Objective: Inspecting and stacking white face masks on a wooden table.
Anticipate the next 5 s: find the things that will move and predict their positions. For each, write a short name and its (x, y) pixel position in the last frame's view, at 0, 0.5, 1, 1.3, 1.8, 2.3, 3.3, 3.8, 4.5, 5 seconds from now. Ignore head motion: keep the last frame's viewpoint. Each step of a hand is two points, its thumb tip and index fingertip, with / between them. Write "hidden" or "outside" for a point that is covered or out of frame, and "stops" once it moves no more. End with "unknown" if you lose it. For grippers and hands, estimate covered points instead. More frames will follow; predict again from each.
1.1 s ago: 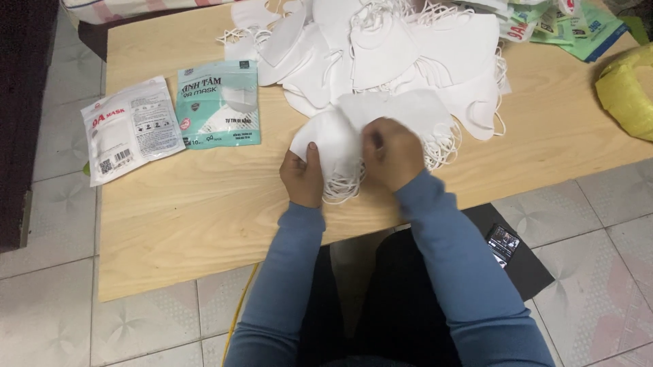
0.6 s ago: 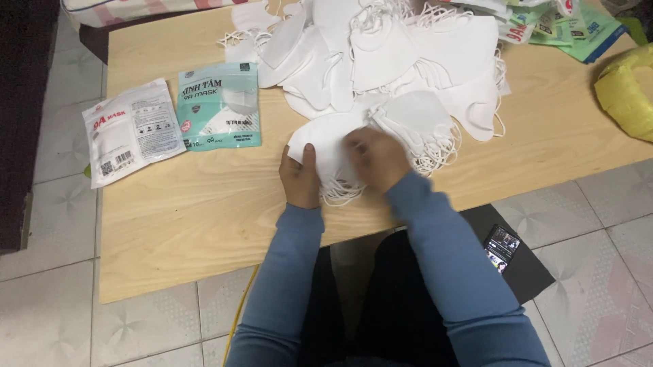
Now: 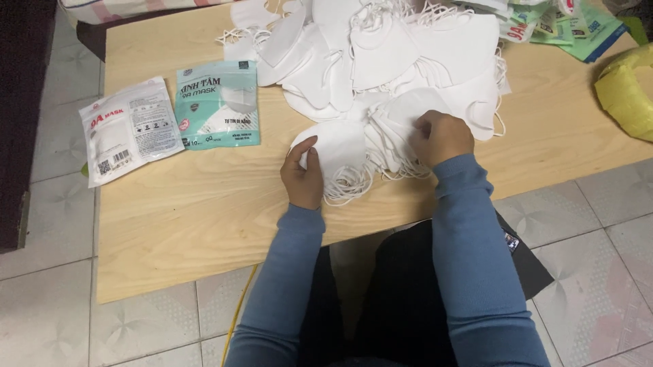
white face mask: (411, 110) (416, 109) (415, 108) (416, 109) (425, 98) (332, 149) hidden hidden hidden hidden
white face mask: hidden hidden hidden hidden hidden (418, 127) (353, 113) (335, 147) hidden hidden
white face mask: hidden hidden hidden hidden hidden hidden (427, 112) (425, 112) (341, 148) hidden
white face mask: hidden hidden hidden hidden hidden hidden hidden hidden (421, 113) (348, 147)
left hand: (311, 151)/(314, 139) (312, 151)/(316, 140) (312, 151)/(318, 139) (312, 152)/(317, 140) (313, 150)/(316, 139) (312, 147)/(315, 142) (308, 124)/(324, 124) (311, 140)/(298, 123) (309, 135)/(315, 132) (312, 143)/(311, 130)
right hand: (423, 136)/(421, 127) (420, 133)/(419, 125) (415, 133)/(418, 120) (420, 130)/(429, 114) (422, 117)/(424, 108) (344, 153)/(340, 141) (372, 125)/(368, 115) (380, 123)/(381, 105) (386, 121)/(383, 117) (382, 126)/(376, 116)

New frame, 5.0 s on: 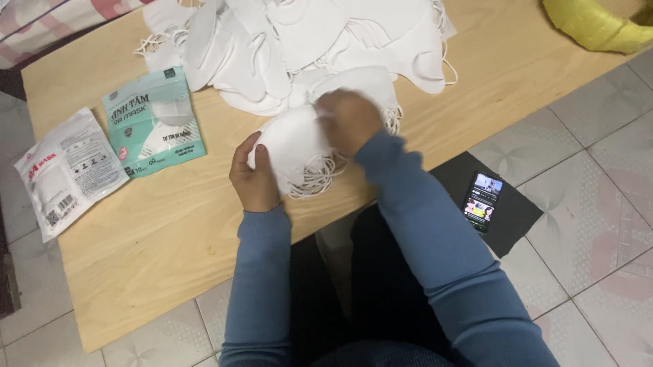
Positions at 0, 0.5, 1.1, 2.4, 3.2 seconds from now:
white face mask: (363, 87) (331, 92) (283, 137) hidden hidden
white face mask: hidden hidden hidden (360, 96) (296, 121)
right hand: (324, 112)/(318, 102) (349, 100)/(345, 90) (312, 124)/(306, 116) (298, 138)/(294, 131) (300, 135)/(299, 127)

